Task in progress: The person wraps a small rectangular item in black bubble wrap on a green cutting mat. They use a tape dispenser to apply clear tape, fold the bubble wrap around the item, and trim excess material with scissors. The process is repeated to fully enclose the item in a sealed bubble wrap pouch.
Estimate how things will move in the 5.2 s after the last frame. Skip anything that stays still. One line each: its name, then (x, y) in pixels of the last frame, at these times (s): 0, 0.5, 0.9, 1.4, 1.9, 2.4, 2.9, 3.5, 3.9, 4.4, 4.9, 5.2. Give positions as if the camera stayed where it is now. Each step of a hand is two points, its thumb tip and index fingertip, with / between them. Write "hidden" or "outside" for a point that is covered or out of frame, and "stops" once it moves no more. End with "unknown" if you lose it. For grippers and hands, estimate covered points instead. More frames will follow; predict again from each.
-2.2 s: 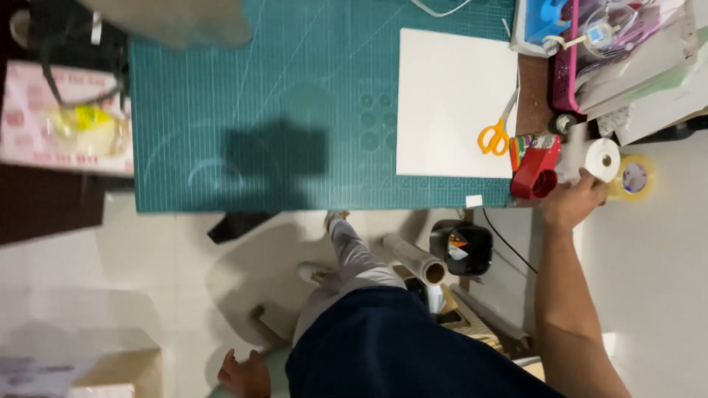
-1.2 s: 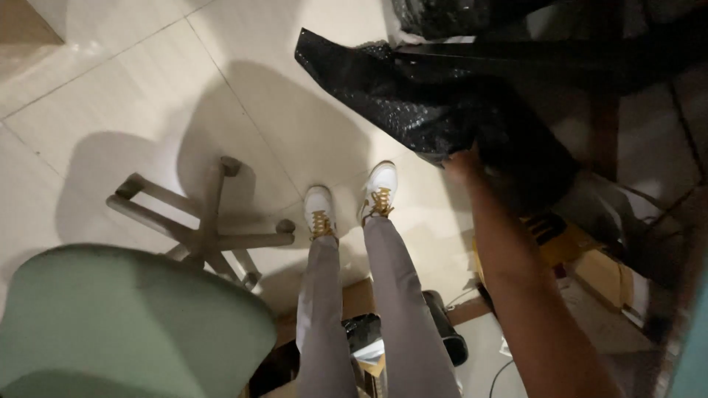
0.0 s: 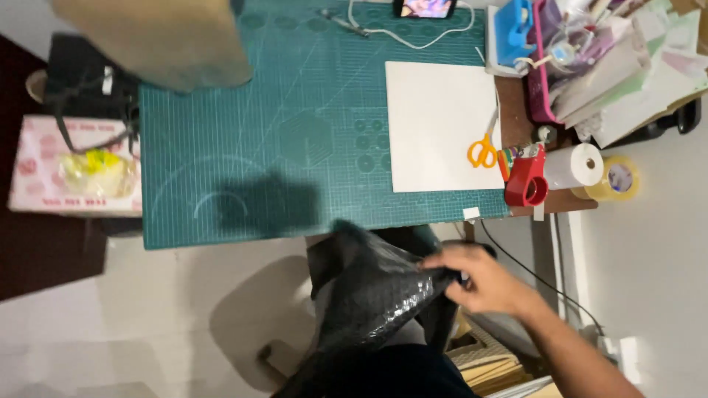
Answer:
black bubble wrap sheet: (376, 293) (376, 83) (327, 93) (326, 103) (336, 101) (333, 105) (344, 97) (351, 124) (349, 117) (347, 100) (342, 86) (359, 46)
right hand: (437, 282)/(416, 267) (417, 104)/(407, 87) (407, 201)/(428, 150) (411, 180)/(403, 175) (421, 125)/(427, 112) (413, 193)/(409, 181) (447, 215)/(453, 208) (448, 241)/(452, 255) (456, 204)/(457, 214) (447, 182)/(450, 193) (347, 117)/(345, 72) (407, 35)/(406, 37)

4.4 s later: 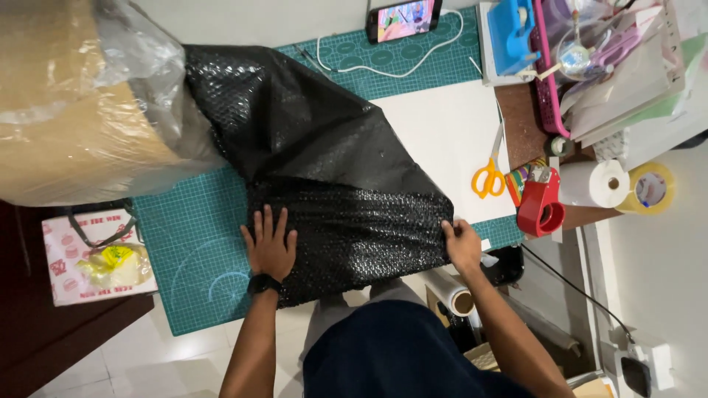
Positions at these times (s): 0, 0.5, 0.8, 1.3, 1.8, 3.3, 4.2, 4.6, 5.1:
black bubble wrap sheet: (321, 171) (312, 168) (317, 151) (345, 138) (333, 117) (287, 94) stops
brown package in clear plastic: (100, 111) (100, 111) (100, 111) (100, 111) (100, 111) (72, 110) (339, 179) (386, 218) (358, 199)
left hand: (294, 231)/(285, 208) (292, 230)/(281, 211) (300, 191)/(290, 171) (292, 83)/(287, 62) (297, 129)/(290, 103) outside outside/(363, 309) (286, 367)/(313, 345) (265, 230)/(275, 206)
right hand: (444, 221)/(450, 228) (324, 187)/(311, 150) (373, 91)/(373, 89) (407, 36)/(414, 37) (374, 132)/(375, 108) (82, 85)/(99, 72) (400, 61)/(390, 66) (433, 118)/(412, 108) (440, 163)/(429, 159)

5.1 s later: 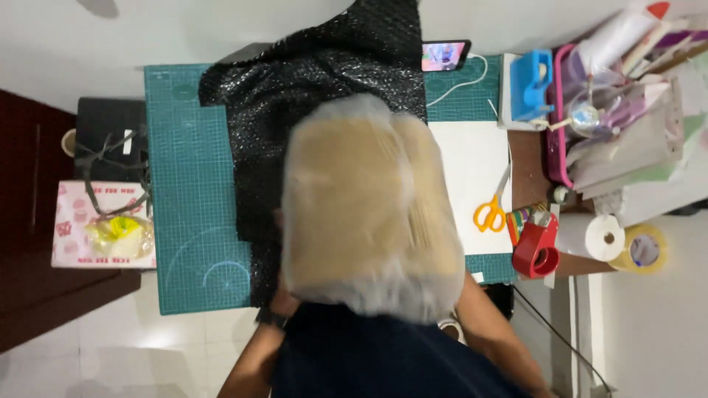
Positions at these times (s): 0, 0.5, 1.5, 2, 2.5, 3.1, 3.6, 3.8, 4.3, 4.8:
black bubble wrap sheet: (326, 83) (326, 83) (320, 82) (337, 190) (348, 177) (348, 171) (342, 181) (334, 183) (337, 184) (337, 194)
brown package in clear plastic: (371, 210) (344, 222) (351, 216) (351, 216) (350, 274) (338, 270) (317, 266) (317, 275) (344, 277) (353, 275)
right hand: (454, 190)/(443, 185) (401, 181)/(382, 189) outside (440, 228)/(428, 223) (346, 255)/(331, 229) (363, 306)/(331, 268) (335, 300)/(307, 269) (334, 298)/(324, 253) (366, 251)/(365, 229) (376, 247)/(362, 240)

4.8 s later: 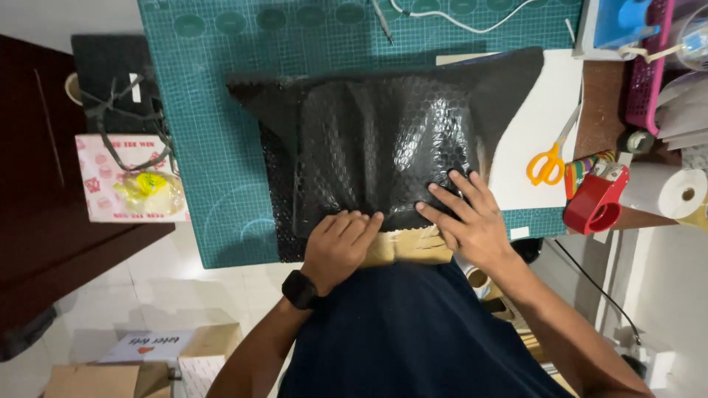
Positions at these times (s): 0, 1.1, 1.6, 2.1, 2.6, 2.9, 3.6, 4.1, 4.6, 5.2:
black bubble wrap sheet: (382, 149) (376, 150) (368, 154) (370, 144) (355, 146) (350, 144) (366, 149) (366, 150) (364, 164) (356, 162)
red tape dispenser: (596, 199) (596, 199) (593, 195) (571, 238) (410, 192) (390, 183) (411, 297) (413, 307) (408, 321) (399, 302)
nearly empty tape roll with white core: hidden hidden hidden (533, 267) (415, 221) (392, 220) hidden hidden hidden hidden
left hand: (370, 225)/(382, 218) (394, 259)/(386, 229) (402, 267)/(387, 229) (399, 263)/(390, 232) (387, 266)/(378, 234) (386, 269)/(374, 243) (387, 257)/(383, 248) (386, 259)/(381, 248) (382, 265)/(373, 255) (402, 278)/(417, 264)
right hand: (433, 217)/(417, 208) (462, 236)/(457, 215) (579, 209)/(607, 201) (539, 261)/(590, 228) (413, 206)/(427, 168) (380, 205)/(402, 175) (402, 325)/(424, 295) (401, 330)/(422, 304) (398, 338)/(415, 316) (385, 323)/(404, 296)

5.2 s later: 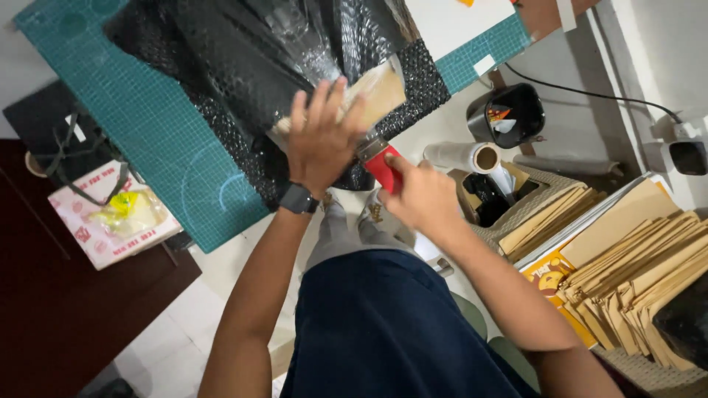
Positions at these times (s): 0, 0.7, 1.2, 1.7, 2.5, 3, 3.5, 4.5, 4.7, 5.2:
black bubble wrap sheet: (277, 61) (284, 31) stops
red tape dispenser: (381, 164) (438, 168) (440, 151) (498, 24) (462, 14) (462, 14) (462, 14) (460, 19) (461, 12) (470, 21)
nearly empty tape roll with white core: hidden (431, 183) (438, 150) (541, 108) (582, 99) (557, 54) (557, 54) (557, 54) hidden hidden
full roll of yellowish clear tape: outside outside outside outside outside outside outside (696, 32) (626, 72) (626, 22)
left hand: (355, 118)/(360, 92) (398, 183)/(385, 137) (413, 152)/(437, 143) (467, 126)/(488, 104) (537, 109)/(538, 75) (374, 199)/(368, 193) (406, 166)/(398, 160) (472, 10)/(458, 9) (487, 14)/outside (605, 33)/outside
right hand: (379, 193)/(386, 162) (452, 184)/(445, 159) (426, 194)/(456, 147) (474, 60)/(494, 29) (553, 105)/(552, 104) (504, 110)/(504, 110) outside outside (699, 55)/(671, 57) (707, 7)/outside

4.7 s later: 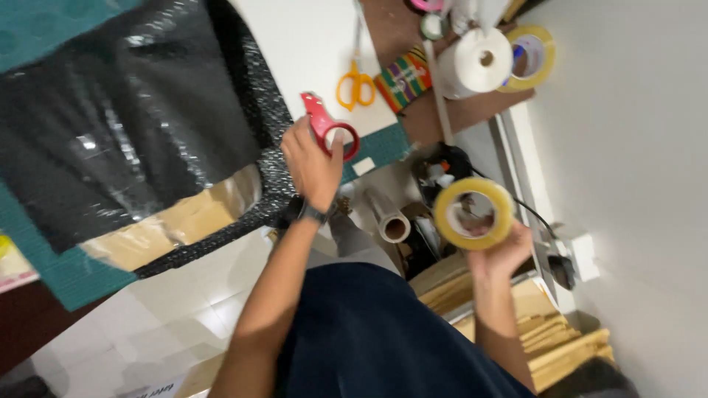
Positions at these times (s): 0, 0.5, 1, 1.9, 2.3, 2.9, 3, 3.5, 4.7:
full roll of yellowish clear tape: (473, 213) (394, 220) (298, 305) outside outside outside (270, 392) (292, 323) (284, 317)
left hand: (343, 140)/(310, 120) (349, 248)/(341, 181) outside/(186, 363) outside outside outside outside outside outside
right hand: (524, 221)/(505, 214) (427, 251)/(411, 220) (259, 382)/(256, 350) outside outside outside outside outside outside

